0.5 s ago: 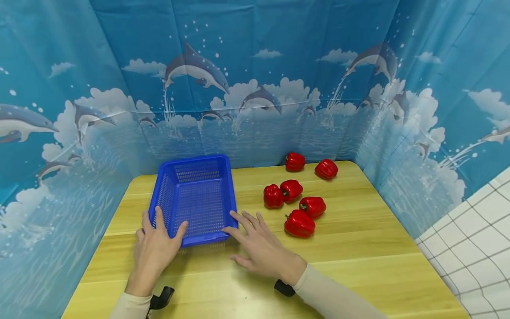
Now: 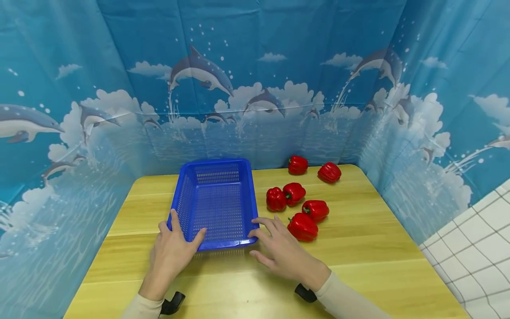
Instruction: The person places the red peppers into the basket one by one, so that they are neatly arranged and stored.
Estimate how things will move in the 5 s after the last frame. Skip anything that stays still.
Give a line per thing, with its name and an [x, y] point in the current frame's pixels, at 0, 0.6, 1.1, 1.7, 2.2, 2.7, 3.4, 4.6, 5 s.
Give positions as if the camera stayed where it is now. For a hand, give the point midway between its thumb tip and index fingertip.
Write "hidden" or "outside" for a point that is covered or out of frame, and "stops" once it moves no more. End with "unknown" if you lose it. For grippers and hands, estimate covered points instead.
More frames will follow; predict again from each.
blue plastic basket: [214, 205] [227, 206] stops
red bell pepper: [303, 227] [303, 227] [303, 227] [300, 228] [295, 222] [288, 202] [257, 177] [214, 182] [209, 183]
left hand: [196, 220] [207, 219] [205, 220] [205, 220] [205, 221] [206, 221] [207, 219] [206, 215] [206, 214]
right hand: [257, 245] [270, 245] [294, 224] [299, 226] [295, 224] [289, 203] [263, 180] [223, 182] [217, 182]

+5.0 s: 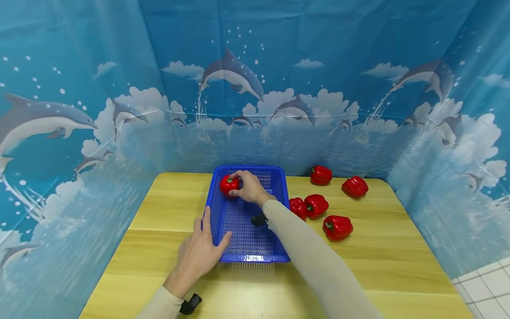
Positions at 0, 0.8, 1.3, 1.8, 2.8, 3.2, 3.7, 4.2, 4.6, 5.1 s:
right hand: [238, 185] [237, 183] [243, 187] [258, 189] [301, 197] [301, 206] stops

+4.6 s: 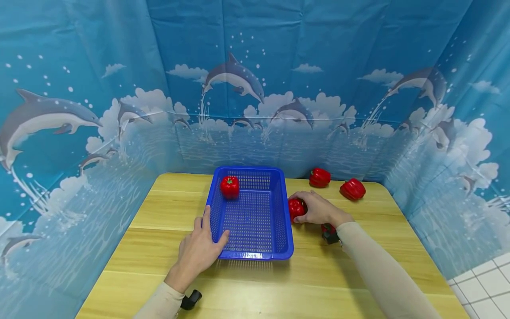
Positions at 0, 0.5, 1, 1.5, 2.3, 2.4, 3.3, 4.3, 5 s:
red bell pepper: [297, 209] [298, 207] [299, 203] [300, 199] [303, 196] [303, 196] [301, 193] [273, 184] [260, 180]
right hand: [299, 209] [300, 207] [302, 202] [303, 200] [308, 193] [307, 192] [303, 189] [276, 180] [266, 178]

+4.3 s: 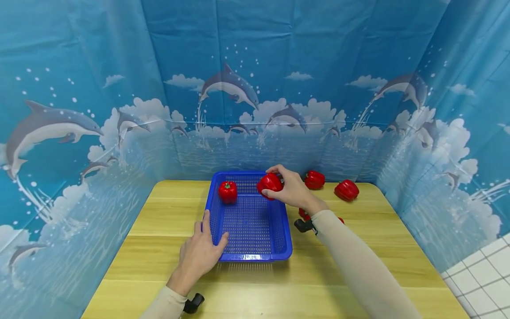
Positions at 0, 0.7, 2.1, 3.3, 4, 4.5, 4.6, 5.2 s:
red bell pepper: [270, 186] [258, 183] [248, 193] stops
right hand: [273, 182] [263, 180] [257, 195] [256, 193] [260, 190] [274, 189] [278, 189] [302, 199]

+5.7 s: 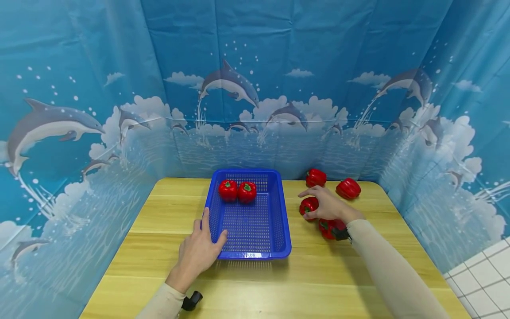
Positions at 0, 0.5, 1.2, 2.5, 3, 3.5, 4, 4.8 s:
red bell pepper: [310, 207] [309, 207] [307, 209] [303, 202] [301, 200] [298, 198] [292, 196] [274, 196]
right hand: [309, 206] [310, 208] [309, 209] [306, 202] [303, 200] [300, 197] [294, 196] [276, 195]

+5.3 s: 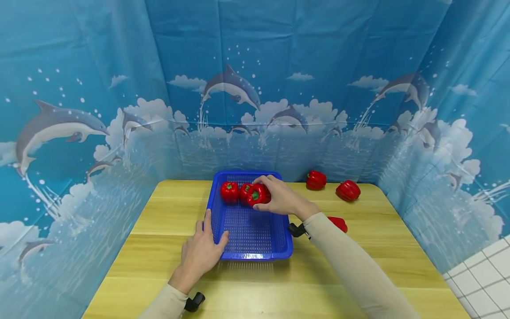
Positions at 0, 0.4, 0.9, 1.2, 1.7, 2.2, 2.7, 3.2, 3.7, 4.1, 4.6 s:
red bell pepper: [258, 196] [246, 197] [236, 199] [232, 202] [229, 208] stops
right hand: [260, 196] [248, 197] [240, 200] [237, 203] [234, 208] [234, 209] [235, 206] [241, 201] [261, 200] [292, 202] [323, 223]

